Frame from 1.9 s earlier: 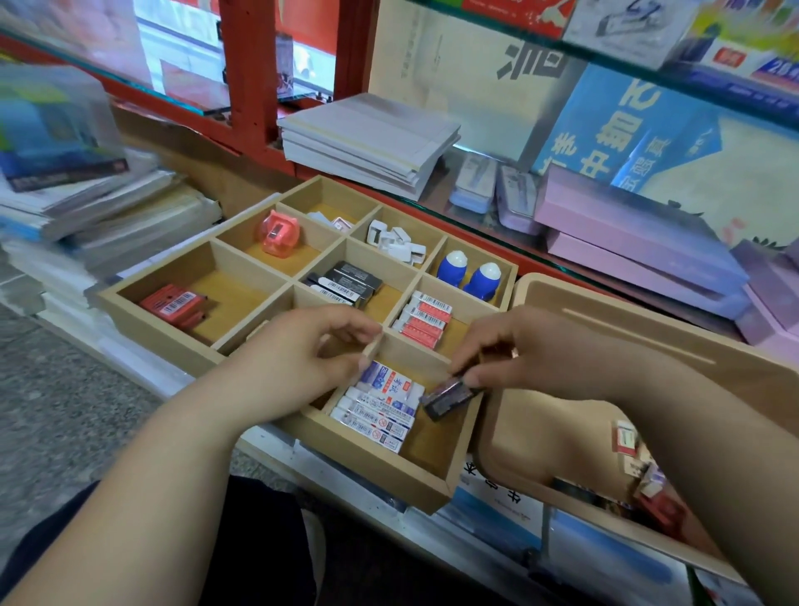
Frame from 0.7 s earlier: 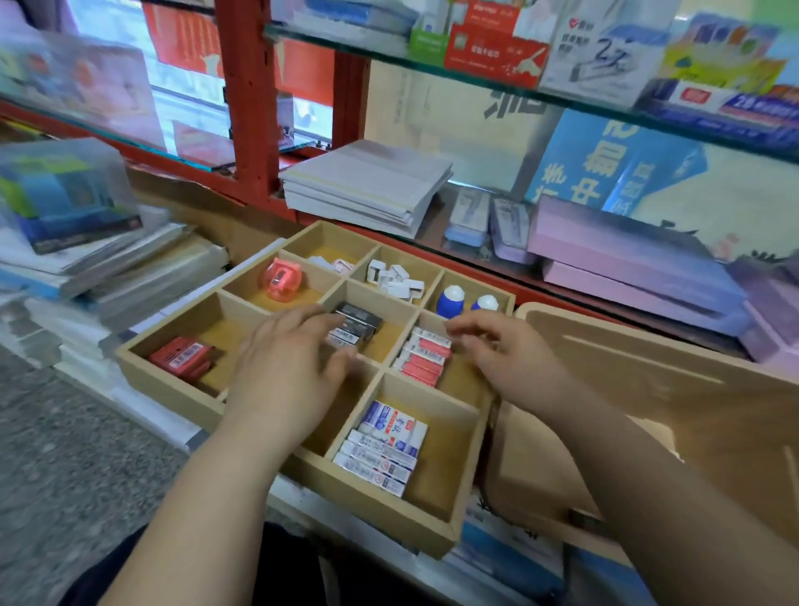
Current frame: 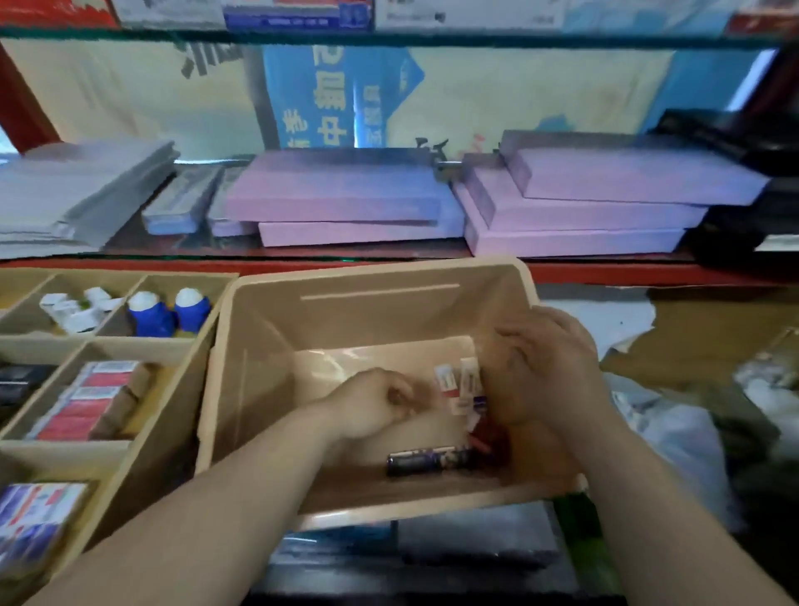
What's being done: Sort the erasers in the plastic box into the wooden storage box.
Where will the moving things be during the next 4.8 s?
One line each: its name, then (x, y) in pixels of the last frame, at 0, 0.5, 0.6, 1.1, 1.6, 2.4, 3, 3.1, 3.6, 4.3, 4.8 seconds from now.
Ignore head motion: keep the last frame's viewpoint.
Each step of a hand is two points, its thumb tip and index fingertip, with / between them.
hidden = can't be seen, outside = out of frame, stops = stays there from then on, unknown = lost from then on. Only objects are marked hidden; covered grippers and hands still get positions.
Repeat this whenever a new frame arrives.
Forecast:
tan plastic box: (381, 387) (376, 380) (372, 379) (372, 384) (371, 390) (393, 374) stops
red-sleeved white eraser: (447, 379) hidden hidden hidden hidden (397, 309) outside outside outside (56, 323) (83, 355)
blue and white eraser: hidden (478, 400) (478, 400) (474, 406) (470, 408) (348, 308) outside outside outside outside outside
beige eraser: (469, 376) (471, 379) (474, 381) hidden hidden hidden outside outside outside outside outside
white 2B eraser with red band: hidden hidden hidden hidden hidden (361, 356) (117, 397) (70, 405) outside outside outside
left hand: (410, 413)/(418, 407) (490, 422)/(478, 355) (494, 426)/(480, 363) (474, 425)/(475, 393) (476, 433)/(476, 399) (393, 303)/(363, 287) outside outside outside outside outside
right hand: (510, 361)/(496, 340) (513, 343)/(497, 331) (516, 346)/(499, 331) (518, 348)/(497, 335) (517, 343)/(496, 332) (379, 353)/(402, 328) outside outside outside (51, 313)/(47, 292) (82, 340)/(76, 322)

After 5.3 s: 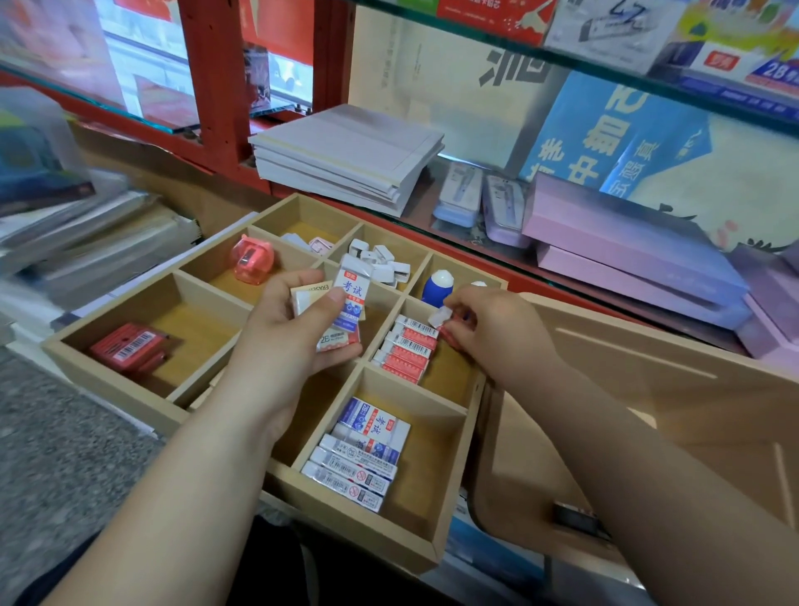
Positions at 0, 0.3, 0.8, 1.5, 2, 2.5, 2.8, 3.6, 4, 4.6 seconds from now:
red-sleeved white eraser: (446, 325) (441, 322) (406, 362) stops
blue and white eraser: (351, 294) (348, 295) (338, 293) (356, 303) (391, 396) (373, 445) stops
beige eraser: hidden hidden hidden (320, 305) (322, 305) (336, 320) (338, 325) (286, 350) (271, 363) (266, 362)
beige eraser: (312, 299) (308, 300) (299, 298) (305, 299) (289, 289) (301, 292) (310, 294) (149, 266) (156, 270) (170, 269)
white 2B eraser with red band: (337, 337) (334, 338) (325, 338) (325, 344) (312, 333) (317, 343) (316, 348) (189, 307) (196, 309) (207, 309)
left hand: (335, 280)/(324, 265) (330, 282)/(318, 265) (323, 280)/(313, 263) (343, 296)/(324, 268) (308, 281)/(304, 262) (328, 292)/(317, 265) (328, 288)/(326, 267) (172, 267)/(159, 242) (182, 269)/(171, 248) (198, 274)/(189, 248)
right hand: (443, 311)/(438, 293) (437, 307)/(431, 291) (389, 341)/(383, 340) (347, 304)/(351, 289) (376, 390)/(366, 377) (362, 369)/(357, 365) (338, 333)/(348, 323) (290, 324)/(279, 314) (252, 338)/(246, 318) (268, 370)/(242, 347)

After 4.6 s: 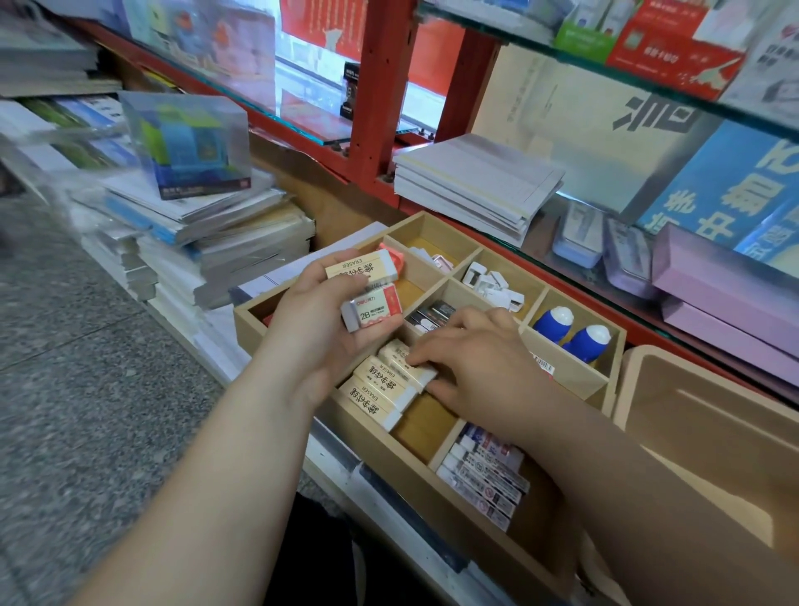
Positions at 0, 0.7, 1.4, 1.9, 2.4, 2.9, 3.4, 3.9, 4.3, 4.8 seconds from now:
tan plastic box: (705, 481) (705, 481) (705, 481) (705, 481) (705, 481) (705, 481) (705, 481) (705, 481) (705, 481) (762, 552)
beige eraser: (361, 269) (409, 312) (433, 408) (409, 414) (409, 416) hidden hidden hidden hidden hidden
white 2B eraser with red band: (372, 307) (402, 351) (382, 333) (391, 335) (413, 330) (451, 333) (593, 373) (532, 367) (536, 375) (536, 375)
left hand: (370, 275)/(372, 253) (417, 321)/(417, 273) (391, 297)/(399, 269) (400, 302)/(410, 276) (412, 313)/(437, 263) (464, 337)/(478, 269) (519, 392)/(535, 339) (515, 386)/(535, 342) (528, 389)/(540, 334) (754, 511)/outside
right hand: (406, 372)/(383, 345) (414, 319)/(413, 302) (439, 399)/(421, 390) (408, 411)/(409, 388) (429, 318)/(423, 293) (447, 339)/(453, 320) (596, 362)/(611, 356) (546, 356)/(539, 338) (577, 358)/(549, 342) outside

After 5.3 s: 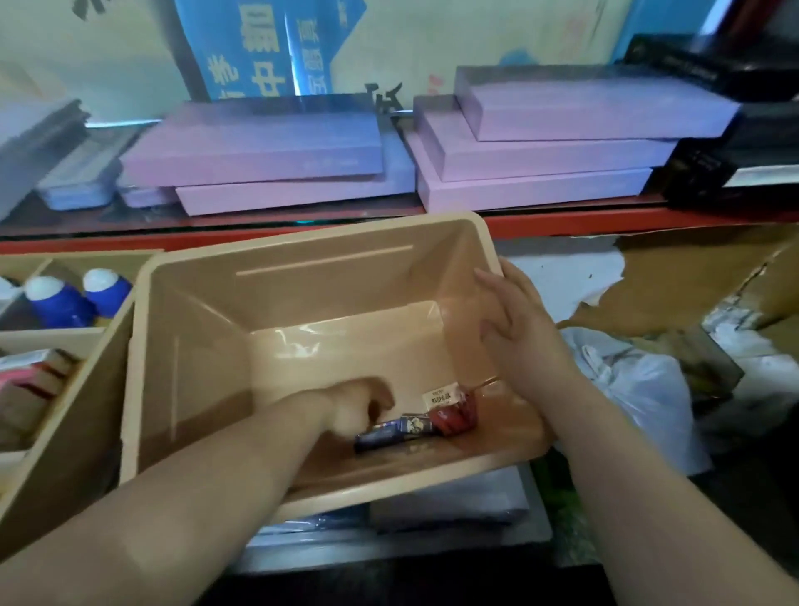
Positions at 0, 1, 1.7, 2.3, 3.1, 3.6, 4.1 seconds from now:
tan plastic box: (335, 362) (320, 367) (314, 371) (338, 371) (339, 317) stops
red wrapped eraser: (452, 417) (452, 417) (453, 416) (416, 355) outside outside outside
black eraser: hidden (434, 401) (434, 400) (387, 344) outside outside outside
black cartoon-printed eraser: (415, 426) (417, 429) (415, 436) (383, 390) outside outside hidden
left hand: (359, 421)/(389, 403) (435, 408)/(432, 405) (445, 433)/(446, 408) (414, 378)/(407, 368) outside outside outside
right hand: (482, 317)/(468, 263) (473, 320)/(464, 269) (474, 317)/(466, 266) (472, 286)/(474, 252) outside outside outside

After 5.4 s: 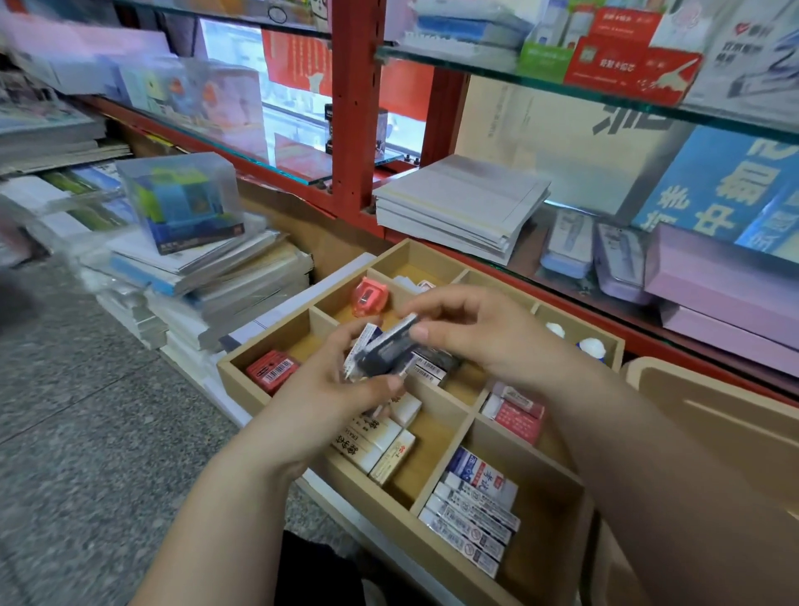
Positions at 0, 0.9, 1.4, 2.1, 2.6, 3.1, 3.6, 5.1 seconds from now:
black eraser: (390, 344) (434, 349) hidden hidden hidden hidden (432, 351) (432, 351)
blue and white eraser: (361, 349) (360, 344) (376, 348) (485, 483) stops
black cartoon-printed eraser: (390, 379) (376, 359) (382, 370) (418, 379) (443, 401) (456, 359) (435, 341) (446, 350)
blue and white eraser: hidden hidden hidden (429, 363) (441, 384) (417, 375) (374, 356) (492, 476)
left hand: (413, 386)/(399, 321) (394, 369)/(398, 329) (400, 377)/(394, 323) (440, 386)/(440, 327) (462, 422)/(470, 347) (430, 393)/(436, 332) (390, 375)/(389, 329) (474, 463)/(488, 382)
right hand: (403, 330)/(391, 317) (429, 319)/(412, 304) (392, 345)/(395, 340) (501, 497)/(471, 468) (456, 418)/(454, 373) (460, 377)/(479, 356) (451, 331)/(446, 328) (517, 488)/(483, 475)

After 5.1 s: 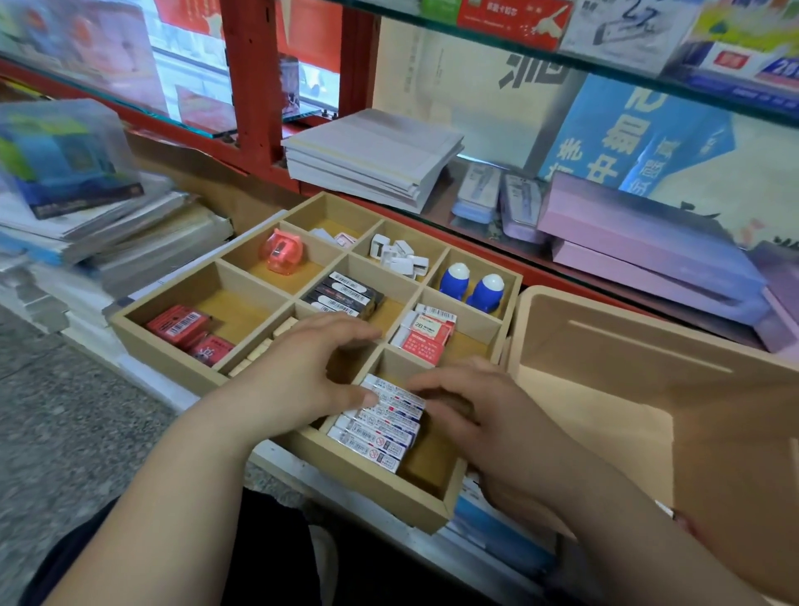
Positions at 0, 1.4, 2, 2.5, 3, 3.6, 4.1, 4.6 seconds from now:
tan plastic box: (649, 431) (644, 442) (670, 431) (660, 438) (642, 439) (637, 435) (641, 438) (652, 441)
beige eraser: hidden (687, 530) (660, 524) (675, 552) (679, 552) (662, 552) (669, 551) (728, 534)
left hand: (381, 385)/(393, 314) (660, 497)/(654, 489) (660, 533)/(676, 521) (733, 563)/(700, 545) (684, 552)/(692, 549) (677, 534)/(681, 546) (702, 556)/(703, 563) (709, 537)/(740, 523)
right hand: (414, 397)/(383, 389) outside outside outside outside/(786, 448) outside/(783, 447) outside/(787, 446) outside/(796, 438)

